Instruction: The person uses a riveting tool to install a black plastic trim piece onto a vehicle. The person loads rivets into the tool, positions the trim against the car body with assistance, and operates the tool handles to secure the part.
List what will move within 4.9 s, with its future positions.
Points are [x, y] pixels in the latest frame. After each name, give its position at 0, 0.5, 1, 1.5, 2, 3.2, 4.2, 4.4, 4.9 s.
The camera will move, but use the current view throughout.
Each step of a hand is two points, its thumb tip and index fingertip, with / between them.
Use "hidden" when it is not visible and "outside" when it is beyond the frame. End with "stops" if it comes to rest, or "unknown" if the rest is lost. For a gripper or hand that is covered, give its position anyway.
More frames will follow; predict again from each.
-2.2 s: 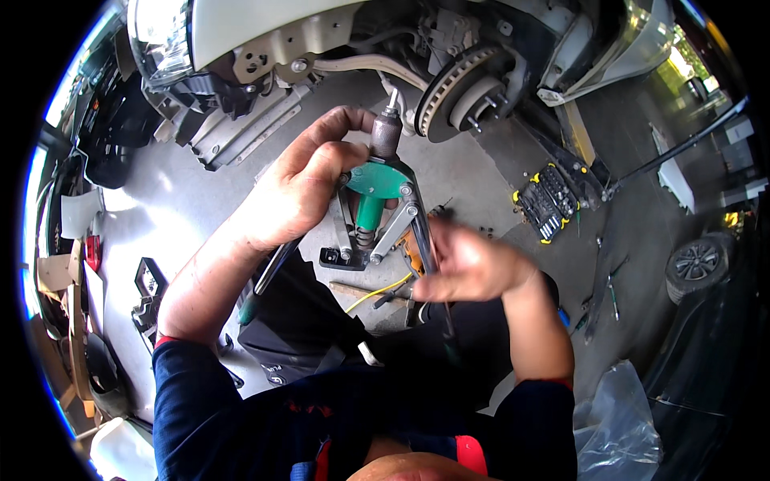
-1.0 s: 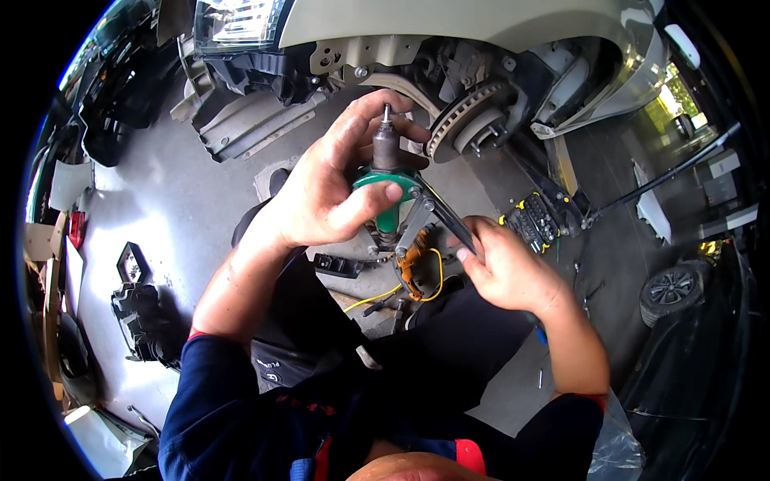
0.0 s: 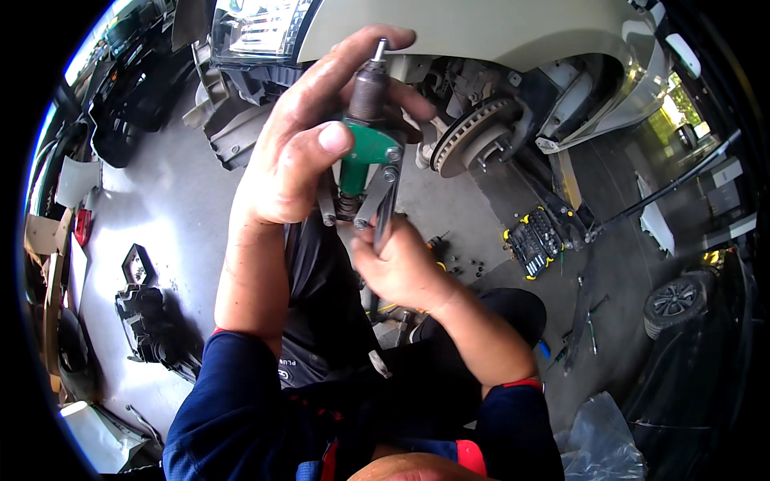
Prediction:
green two-handled riveter: [361, 150] [382, 189] [357, 167] [353, 145] [367, 159] [530, 183] [324, 214] [334, 203] [330, 204]
left hand: [342, 133]/[399, 37] [360, 161]/[391, 96] [312, 132]/[383, 70] [299, 96]/[386, 35] [347, 104]/[414, 42] [533, 173]/[514, 160] [346, 231]/[354, 204] [342, 227]/[348, 197] [341, 225]/[346, 195]
right hand: [359, 241]/[359, 234] [467, 239]/[456, 226] [382, 242]/[375, 228] [377, 231]/[370, 217] [365, 282]/[326, 249] [483, 263]/[458, 214] [390, 288]/[389, 289] [386, 293]/[385, 292] [352, 284]/[357, 299]

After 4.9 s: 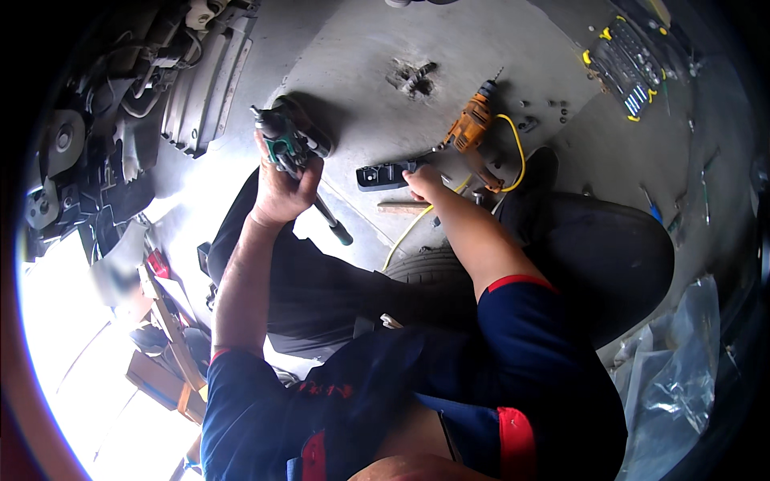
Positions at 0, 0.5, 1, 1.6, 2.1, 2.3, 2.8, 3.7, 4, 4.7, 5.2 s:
green two-handled riveter: [283, 148] [300, 160] [244, 236] [107, 301] [77, 278] [88, 277] [112, 258] hidden hidden outside [674, 374]
black plastic trim bracket: [386, 176] [387, 153] hidden hidden hidden hidden hidden hidden hidden [183, 294] [99, 358]
left hand: [316, 161]/[299, 120] [327, 182]/[281, 119] [293, 288]/[234, 171] [181, 404]/[121, 171] [133, 370]/[90, 141] [157, 377]/[102, 129] [187, 372]/[110, 104] unknown
right hand: [408, 173]/[418, 190] [438, 113]/[445, 108] unknown

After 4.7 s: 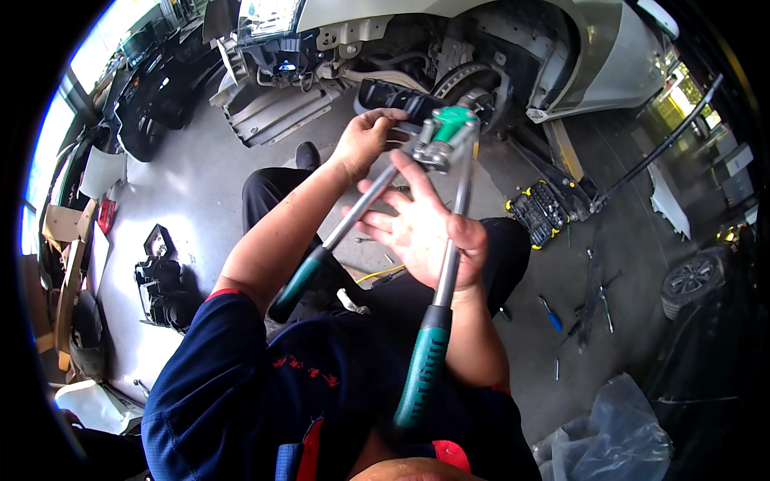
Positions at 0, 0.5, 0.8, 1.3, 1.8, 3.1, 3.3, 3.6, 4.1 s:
green two-handled riveter: [449, 124] [529, 203] [525, 181] [485, 171] [451, 123] [421, 82] [432, 82] [438, 81] [437, 77]
black plastic trim bracket: [399, 102] [339, 80] [332, 94] [354, 119] [360, 71] hidden hidden hidden hidden
left hand: [390, 116]/[403, 117] [328, 103]/[319, 95] [321, 112]/[300, 102] [326, 125]/[332, 110] [355, 92]/[366, 83] [334, 45]/[350, 44] [331, 43]/[341, 40] [333, 43]/[345, 43] [337, 43]/[347, 45]
right hand: [463, 224]/[398, 152] [508, 252]/[488, 199] [519, 233]/[490, 181] [508, 243]/[454, 188] [499, 225]/[413, 156] [524, 126]/[389, 96] [528, 135]/[399, 105] [535, 142]/[408, 109] [538, 149]/[403, 109]

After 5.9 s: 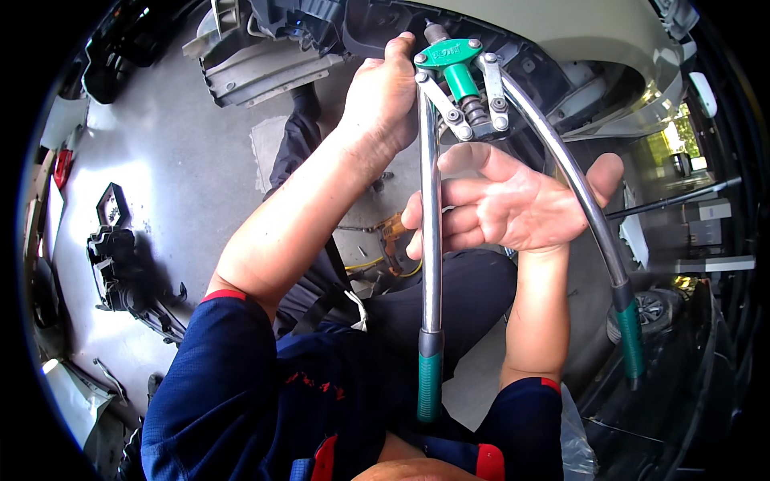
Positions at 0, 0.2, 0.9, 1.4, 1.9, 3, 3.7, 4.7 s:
green two-handled riveter: [454, 63] [450, 59] [450, 56] [466, 69] [459, 57] [458, 63] [457, 73] [474, 102]
black plastic trim bracket: [463, 42] [464, 39] [454, 36] [433, 36] [418, 33] [429, 53] [431, 47] [434, 63]
left hand: [408, 36]/[430, 41] [406, 34]/[434, 54] [411, 39]/[440, 53] [407, 36]/[424, 65] [418, 38]/[439, 79] [406, 25]/[441, 35] [407, 42]/[423, 40] [421, 91]/[424, 73]
right hand: [628, 154]/[432, 160] [625, 145]/[429, 155] [591, 153]/[447, 142] [483, 106]/[472, 124] [467, 95]/[478, 94] [458, 108]/[480, 70] [449, 115]/[480, 84] [461, 128]/[503, 105]

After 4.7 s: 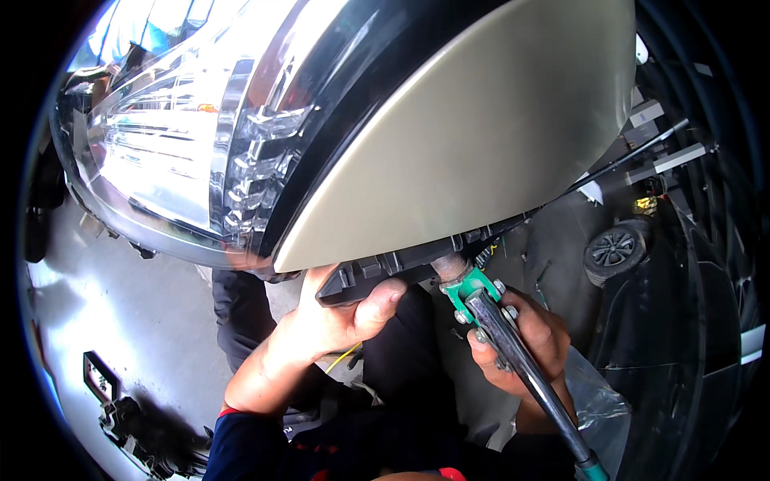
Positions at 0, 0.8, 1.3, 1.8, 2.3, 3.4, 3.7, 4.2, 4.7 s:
green two-handled riveter: [473, 296] [482, 279] [505, 298] [521, 309] [499, 269] [467, 304] [459, 297] [436, 231] [448, 240]
black plastic trim bracket: [415, 262] [398, 261] [401, 266] [427, 279] [383, 250] [406, 256] stops
left hand: [403, 287]/[393, 251] [411, 263]/[414, 264] [428, 290]/[427, 245] [440, 315]/[429, 268] [407, 247]/[412, 243] [597, 430]/[614, 416] [594, 431]/[593, 430] [590, 456]/[585, 457] [549, 472]/[556, 472]
right hand: [469, 337]/[508, 300] [482, 325]/[497, 278] [493, 338]/[506, 290] [500, 339]/[524, 297] [487, 306]/[509, 272] [442, 273]/[445, 244] [463, 292]/[462, 266] [545, 324]/[539, 311] [604, 323]/[585, 317]

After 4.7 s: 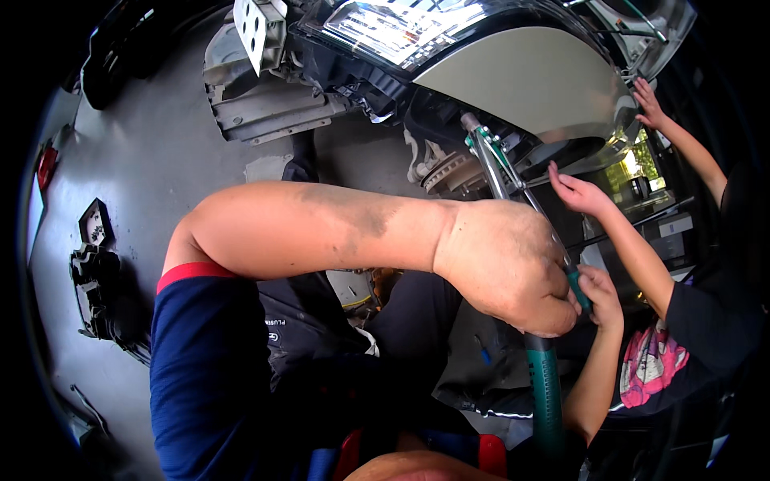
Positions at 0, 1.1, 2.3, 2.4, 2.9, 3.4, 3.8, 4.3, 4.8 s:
green two-handled riveter: [484, 141] [482, 143] [490, 148] [491, 148] [502, 157] [513, 167] [519, 174] [521, 176] [546, 196]
left hand: [538, 315]/[546, 300] [386, 303]/[377, 281] [509, 310]/[508, 296] [481, 315]/[476, 295] [471, 301]/[443, 275] [518, 294]/[514, 279] [437, 286]/[413, 256] [297, 428]/[268, 383] [379, 440]/[377, 428]
right hand: [582, 279]/[567, 282] [597, 266]/[593, 250] [576, 311]/[565, 298] [585, 294]/[579, 274] [585, 300]/[566, 273] [565, 319]/[545, 310] [592, 283]/[577, 259] [596, 254]/[593, 244] [616, 306]/[595, 279]

